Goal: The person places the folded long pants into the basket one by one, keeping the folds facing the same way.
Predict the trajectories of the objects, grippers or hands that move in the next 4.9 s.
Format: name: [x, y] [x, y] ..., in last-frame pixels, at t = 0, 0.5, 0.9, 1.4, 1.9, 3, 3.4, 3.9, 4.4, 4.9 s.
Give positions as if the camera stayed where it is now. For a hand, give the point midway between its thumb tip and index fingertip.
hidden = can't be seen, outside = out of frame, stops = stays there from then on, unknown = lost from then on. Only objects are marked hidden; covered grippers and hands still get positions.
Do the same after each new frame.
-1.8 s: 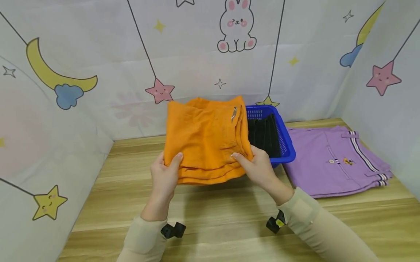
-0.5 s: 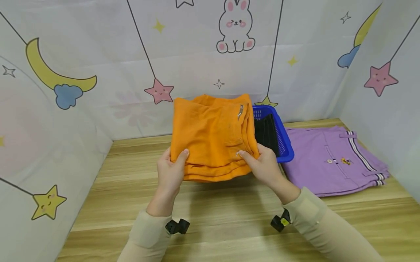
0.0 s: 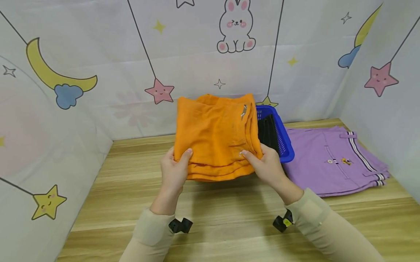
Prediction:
folded orange pants: [217, 136] [220, 135] [223, 134] [226, 133] [227, 132] [230, 128] stops
left hand: [187, 147] [190, 145] [194, 143] [196, 143] [198, 142] [200, 137] stops
right hand: [239, 151] [241, 149] [245, 148] [247, 147] [248, 147] [250, 141] stops

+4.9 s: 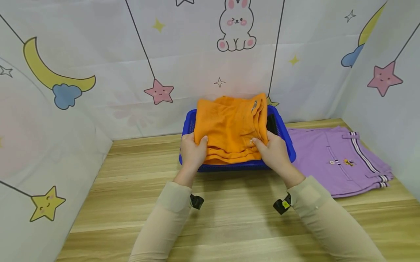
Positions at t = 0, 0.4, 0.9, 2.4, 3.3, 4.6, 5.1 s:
left hand: [201, 136] [201, 137] [201, 137] [203, 138] [211, 146] stops
right hand: [250, 139] [249, 140] [249, 142] [256, 140] [249, 147] [250, 155] [250, 153]

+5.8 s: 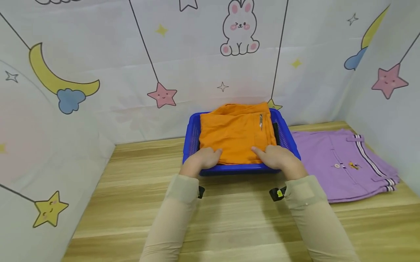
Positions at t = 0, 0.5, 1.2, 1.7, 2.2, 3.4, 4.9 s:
left hand: [215, 150] [215, 152] [220, 149] [219, 147] [225, 146] [232, 150] [244, 155]
right hand: [254, 154] [254, 158] [258, 147] [260, 146] [263, 145] [283, 144] [300, 146]

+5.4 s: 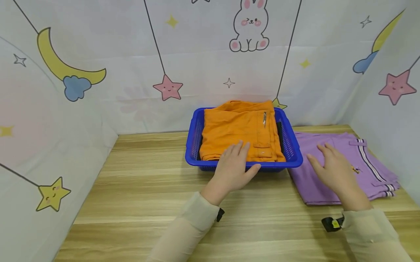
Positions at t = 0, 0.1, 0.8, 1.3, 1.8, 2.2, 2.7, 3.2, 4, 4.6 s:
right hand: [308, 149] [308, 149] [310, 151] [315, 153] unknown

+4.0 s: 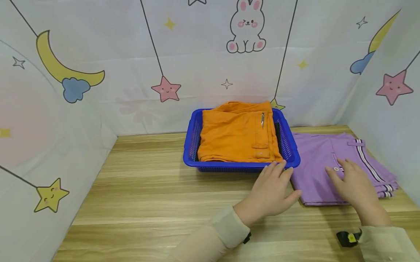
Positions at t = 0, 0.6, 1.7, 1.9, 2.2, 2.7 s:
left hand: [291, 179] [294, 181] [305, 187] stops
right hand: [326, 161] [328, 163] [333, 164] [333, 164] [335, 166] [340, 170]

